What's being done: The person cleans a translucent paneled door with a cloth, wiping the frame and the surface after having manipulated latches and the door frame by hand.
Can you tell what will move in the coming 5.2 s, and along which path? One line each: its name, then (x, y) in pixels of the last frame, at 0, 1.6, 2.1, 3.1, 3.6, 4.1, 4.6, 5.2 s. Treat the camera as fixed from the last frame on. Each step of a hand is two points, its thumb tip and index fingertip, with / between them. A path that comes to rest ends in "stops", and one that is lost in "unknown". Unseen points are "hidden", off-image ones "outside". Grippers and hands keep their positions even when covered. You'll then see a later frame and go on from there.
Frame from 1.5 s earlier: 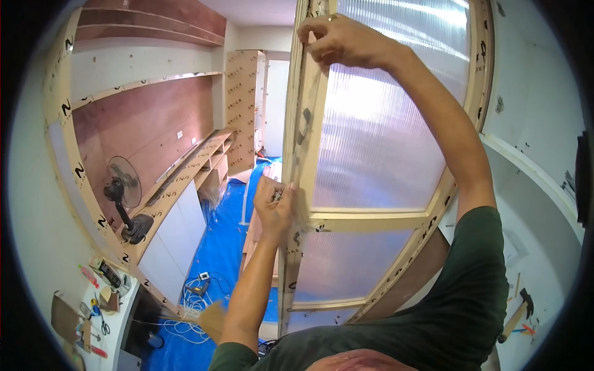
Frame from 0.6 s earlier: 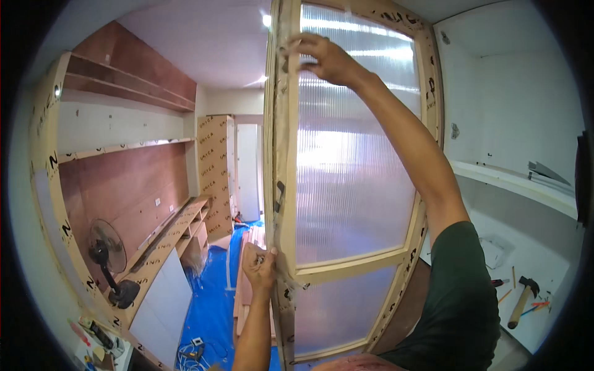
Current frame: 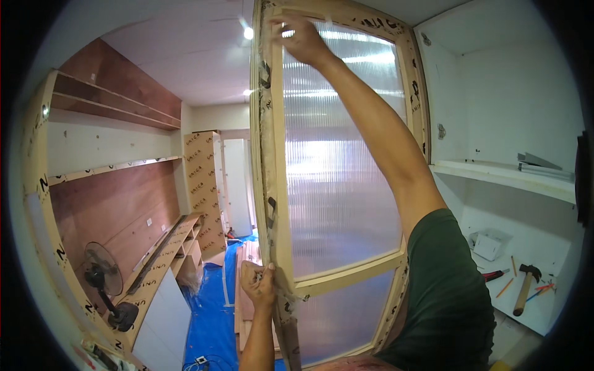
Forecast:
strip of clear protective film with black print: (286, 293) (286, 288) (288, 286) (289, 282) (290, 287) (259, 303) (269, 303) (269, 303)
left hand: (271, 266)/(264, 276) (267, 268)/(261, 277) (269, 267)/(264, 276) (262, 268)/(257, 277) (240, 265)/(245, 269) (209, 280)/(216, 285) outside outside
right hand: (278, 35)/(277, 25) (354, 21)/(353, 21) (360, 4)/(367, 6) (304, 87)/(302, 92) (353, 357)/(350, 361) (425, 145)/(423, 145) (407, 52)/(411, 56) (400, 58)/(403, 59)

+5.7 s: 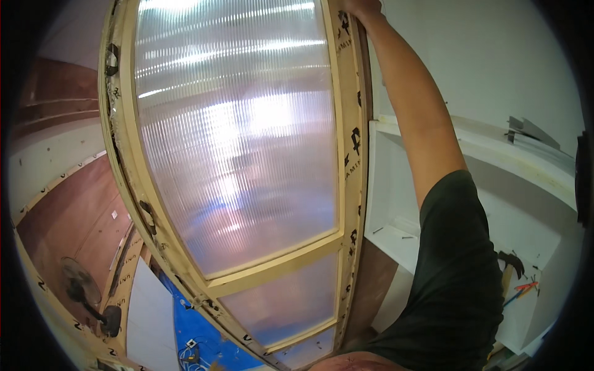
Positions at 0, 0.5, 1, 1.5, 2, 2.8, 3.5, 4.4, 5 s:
left hand: (233, 369)/(220, 360) (236, 368)/(223, 361) (239, 370)/(228, 364) outside/(231, 369) outside outside outside outside outside
right hand: outside (340, 28)/(344, 27) (342, 63)/(351, 66) (359, 77)/(361, 77) (349, 117)/(354, 119) (351, 132)/(360, 133) (351, 147)/(356, 146) (348, 171)/(348, 165) (341, 246)/(342, 242)

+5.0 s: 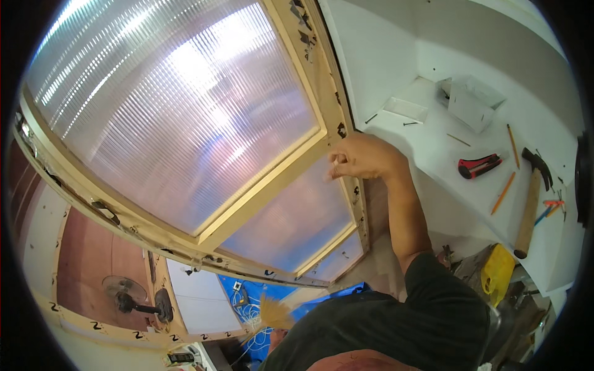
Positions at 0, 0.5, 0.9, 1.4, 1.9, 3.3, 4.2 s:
left hand: (287, 327)/(288, 330) (297, 321)/(297, 324) (300, 326)/(299, 328) (299, 324)/(299, 326) (294, 333)/(293, 335) (282, 323)/(281, 324) (286, 328)/(285, 329)
right hand: (330, 148)/(331, 142) (300, 52)/(303, 48) (333, 82)/(337, 86) (321, 89)/(329, 87) (317, 112)/(328, 111) (326, 138)/(330, 136) (333, 130)/(336, 128)

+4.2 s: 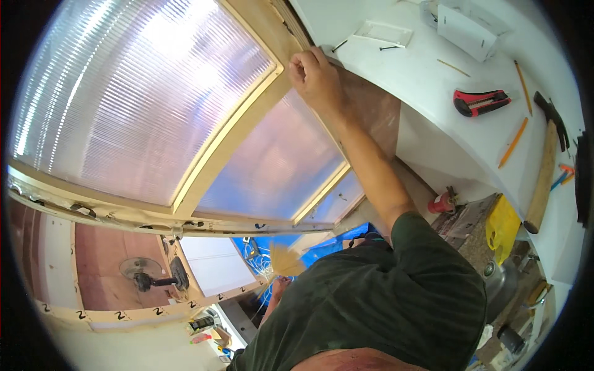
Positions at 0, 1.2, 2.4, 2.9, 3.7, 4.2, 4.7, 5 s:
left hand: (290, 280)/(289, 280) (278, 253)/(272, 251) (91, 187)/(60, 180) (151, 226)/(120, 228) (185, 195)/(184, 198) (205, 195)/(205, 195) (187, 190)/(191, 194) (183, 193)/(188, 195)
right hand: (295, 65)/(298, 62) outside unknown

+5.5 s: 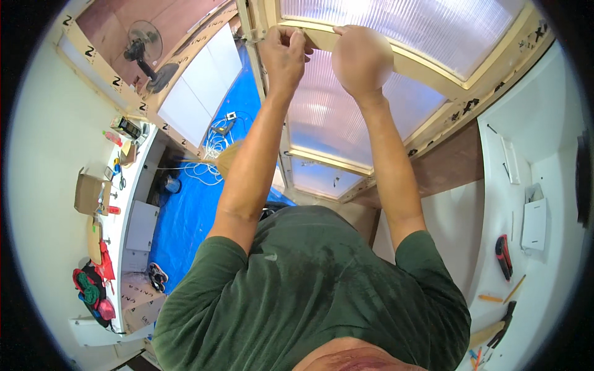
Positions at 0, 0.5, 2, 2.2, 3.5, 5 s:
left hand: (302, 31)/(300, 34) (313, 32)/(308, 37) (297, 30)/(306, 46) (299, 30)/(305, 45) (306, 45)/(298, 29) (302, 32)/(299, 35)

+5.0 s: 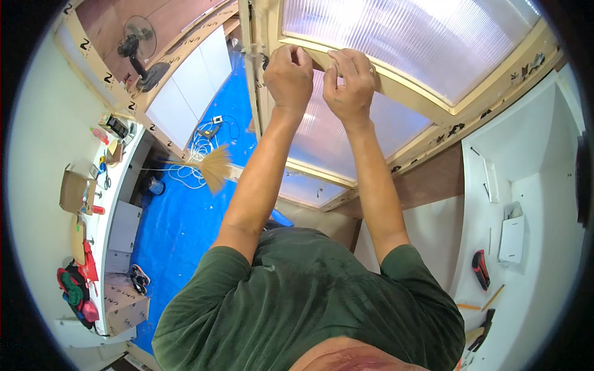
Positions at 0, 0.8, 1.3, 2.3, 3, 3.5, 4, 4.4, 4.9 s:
left hand: (300, 49)/(297, 52) (292, 54)/(289, 60) (299, 48)/(296, 58) (291, 55)/(279, 38) unknown
right hand: (333, 65)/(332, 55) (335, 67)/(332, 54) (331, 64)/(329, 53) (333, 66)/(331, 52) (329, 59)/(325, 52) (334, 65)/(335, 62) (327, 57)/(329, 54) (315, 51)/(320, 50) (326, 52)/(328, 55)

